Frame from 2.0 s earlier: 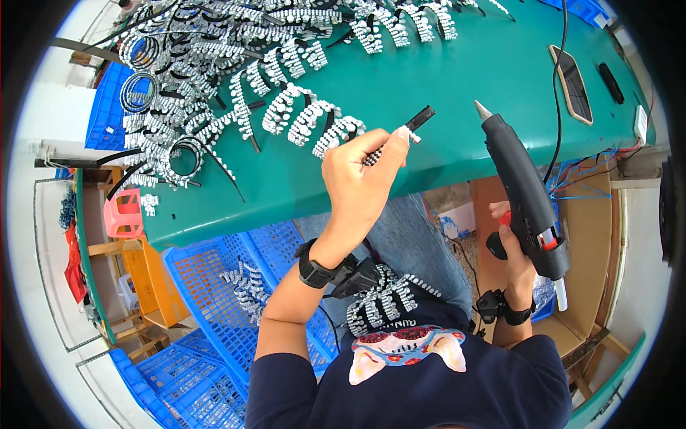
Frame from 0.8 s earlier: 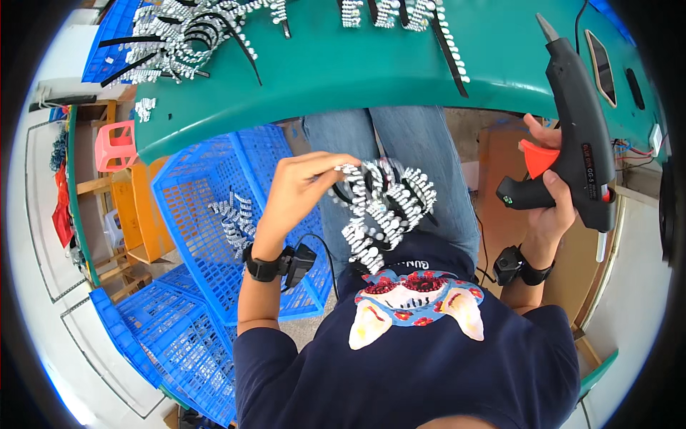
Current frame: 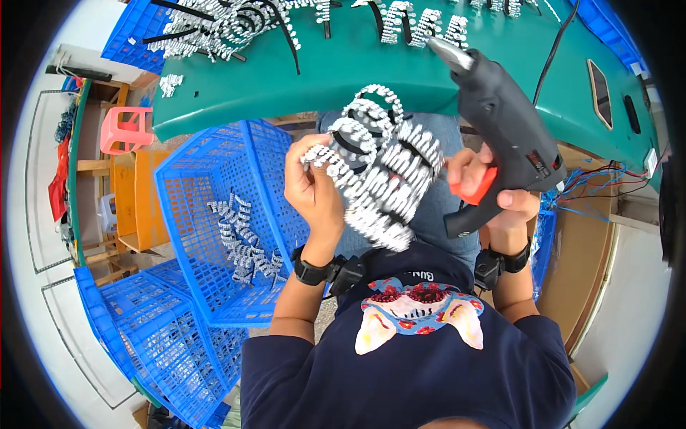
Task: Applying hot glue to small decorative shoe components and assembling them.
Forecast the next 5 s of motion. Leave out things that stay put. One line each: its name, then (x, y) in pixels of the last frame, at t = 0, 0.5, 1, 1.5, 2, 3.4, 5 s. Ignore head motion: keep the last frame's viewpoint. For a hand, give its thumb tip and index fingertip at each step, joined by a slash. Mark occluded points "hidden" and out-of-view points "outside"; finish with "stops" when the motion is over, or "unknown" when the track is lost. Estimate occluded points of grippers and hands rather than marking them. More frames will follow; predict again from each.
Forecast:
black hot glue gun: (508, 129) (501, 188) (541, 103) (518, 3) outside (497, 116) (489, 114)
white beaded spiral strap: (426, 26) (426, 26) (426, 26) (436, 31) outside outside outside
white beaded spiral strap: (357, 139) (316, 140) (301, 96) (337, 82) (414, 14) (385, 19) hidden
white beaded spiral strap: (402, 180) (409, 210) (416, 224) stops
left hand: (321, 153)/(323, 139) (273, 143)/(273, 129) (224, 106)/(236, 93) (274, 83)/(281, 76) (370, 26)/(393, 23) (382, 90)/(383, 82) unknown
right hand: (513, 202)/(479, 151) (504, 251)/(471, 224) (533, 164)/(502, 115) (521, 44)/(494, 9) outside (519, 140)/(508, 120) (507, 134)/(506, 124)

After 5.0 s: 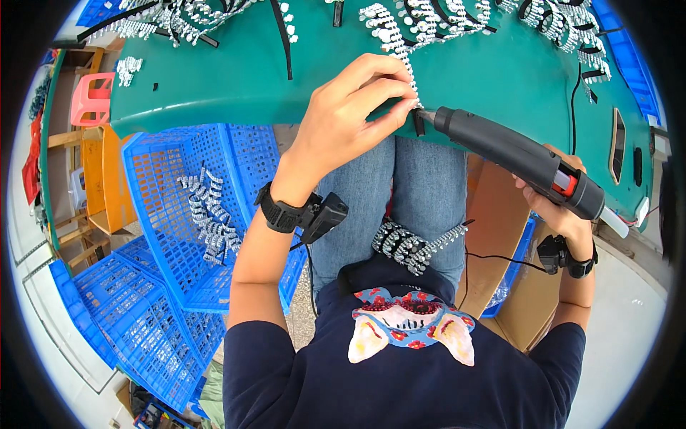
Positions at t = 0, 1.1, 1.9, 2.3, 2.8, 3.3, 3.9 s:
black hot glue gun: (514, 157) (572, 148) (628, 144) (627, 145) (625, 155) (616, 119) (628, 163)
white beaded spiral strap: hidden (419, 19) (416, 22) (417, 18) (452, 18) (434, 31) (448, 58)
right hand: (528, 186)/(530, 174) (559, 200)/(550, 167) (608, 191)/(599, 142) (607, 191)/(600, 143) (605, 197)/(600, 154) (604, 162)/(590, 99) (612, 200)/(608, 162)

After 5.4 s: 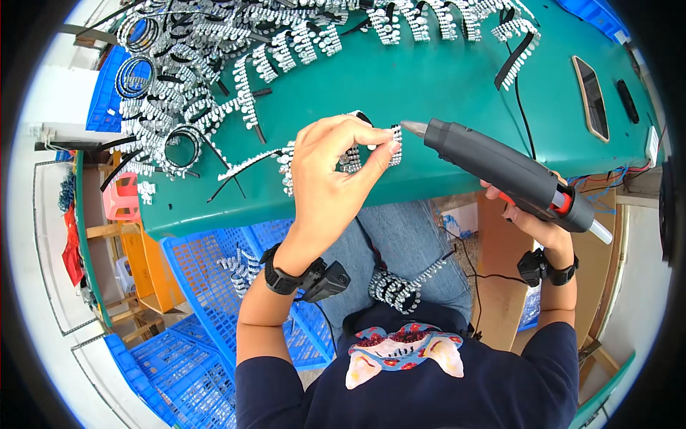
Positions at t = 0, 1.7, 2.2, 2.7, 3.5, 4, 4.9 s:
black hot glue gun: (504, 172) (510, 172) (503, 179) (512, 162) (523, 158) (632, 159) (658, 254)
white beaded spiral strap: (341, 157) (339, 158) (341, 156) (338, 150) (338, 143) outside hidden
left hand: (384, 147)/(381, 136) (395, 152)/(396, 149) (394, 146)/(386, 126) (376, 137)/(376, 125) (351, 174)/(335, 96) outside (482, 162)/(492, 113)
right hand: (514, 212)/(499, 188) (526, 211)/(516, 191) (530, 209)/(529, 182) (526, 199)/(528, 167) (530, 194)/(531, 165) (597, 192)/(604, 150) (637, 269)/(645, 225)

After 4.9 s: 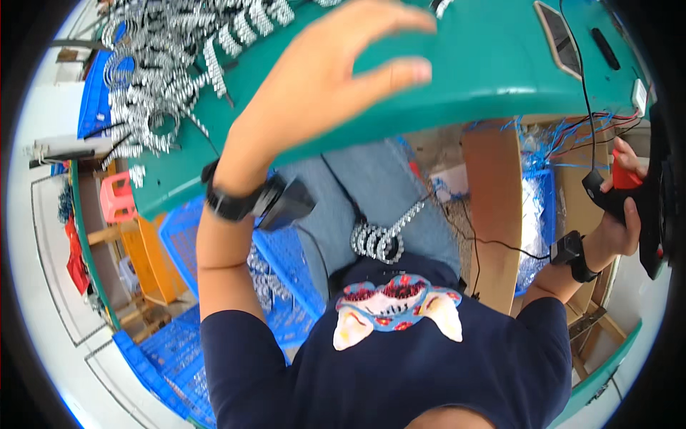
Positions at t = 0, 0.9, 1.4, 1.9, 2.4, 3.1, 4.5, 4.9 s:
black hot glue gun: (654, 188) (580, 148) (489, 110) (511, 107) (496, 120) (470, 180) (416, 154) (418, 147)
white beaded spiral strap: (378, 241) (286, 148) (304, 91) (316, 57) (326, 71) (329, 75) (305, 58) (304, 58)
left hand: (417, 86)/(422, 42) (306, 168)/(270, 129) (334, 62)/(324, 42) (352, 91)/(390, 29) (384, 145)/(379, 123) (352, 161)/(342, 148) (306, 126)/(300, 124) (306, 126)/(303, 122)
right hand: (632, 205)/(633, 156) (558, 210)/(545, 152) (479, 161)/(468, 125) (491, 156)/(474, 118) (486, 179)/(468, 134) (476, 215)/(467, 181) (433, 187)/(420, 163) (433, 182)/(422, 165)

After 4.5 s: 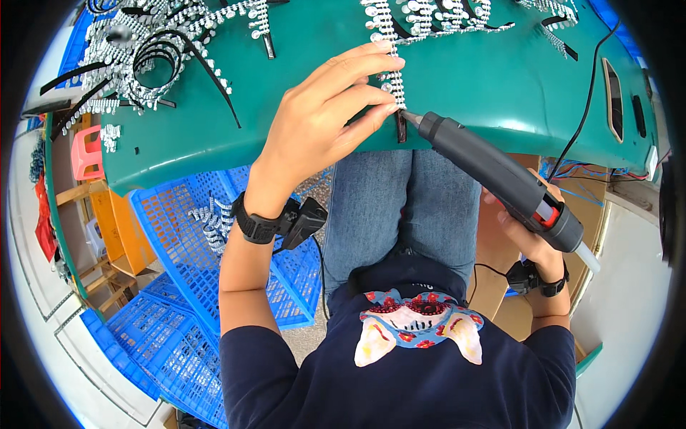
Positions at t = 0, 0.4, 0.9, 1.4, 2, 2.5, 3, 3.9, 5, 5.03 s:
black hot glue gun: (495, 174) (503, 169) (506, 172) (510, 183) (543, 159) (557, 169) (572, 177) (556, 162) (542, 201) (542, 202)
white beaded spiral strap: (418, 19) (416, 19) (415, 20) (414, 19) (415, 17) (441, 9) (441, 21) (422, 61) (404, 46) (403, 47)
left hand: (385, 105)/(381, 101) (385, 105)/(386, 100) (384, 105)/(387, 99) (384, 104)/(388, 99) (390, 108)/(385, 103) (400, 58)/(399, 49) (470, 39)/(463, 6) (455, 105)/(457, 42) (475, 117)/(477, 112) (475, 118)/(477, 113)
right hand: (503, 213)/(500, 187) (509, 210)/(505, 190) (511, 212)/(510, 196) (525, 220)/(520, 190) (528, 210)/(529, 159) (538, 213)/(537, 173) (547, 216)/(552, 186) (538, 217)/(531, 174) (540, 243)/(546, 213) (538, 242)/(548, 216)

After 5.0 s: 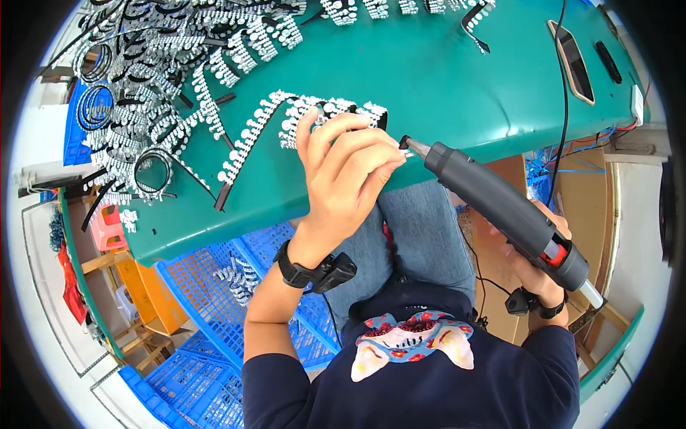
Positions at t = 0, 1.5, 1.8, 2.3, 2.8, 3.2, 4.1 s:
black hot glue gun: (502, 208) (505, 143) (474, 114) (459, 110) (457, 106) (503, 113) (581, 145)
white beaded spiral strap: (316, 120) (316, 130) (317, 126) (315, 126) (317, 125) (321, 135) outside
left hand: (397, 158)/(392, 155) (392, 162)/(381, 139) (389, 159)/(378, 124) (383, 154)/(370, 110) (375, 150)/(364, 107) (352, 169)/(354, 92) outside
right hand: (507, 249)/(510, 220) (501, 205)/(476, 152) (481, 184)/(438, 140) (468, 175)/(422, 129) (464, 171)/(418, 122) (508, 177)/(459, 124) (563, 200)/(548, 161)

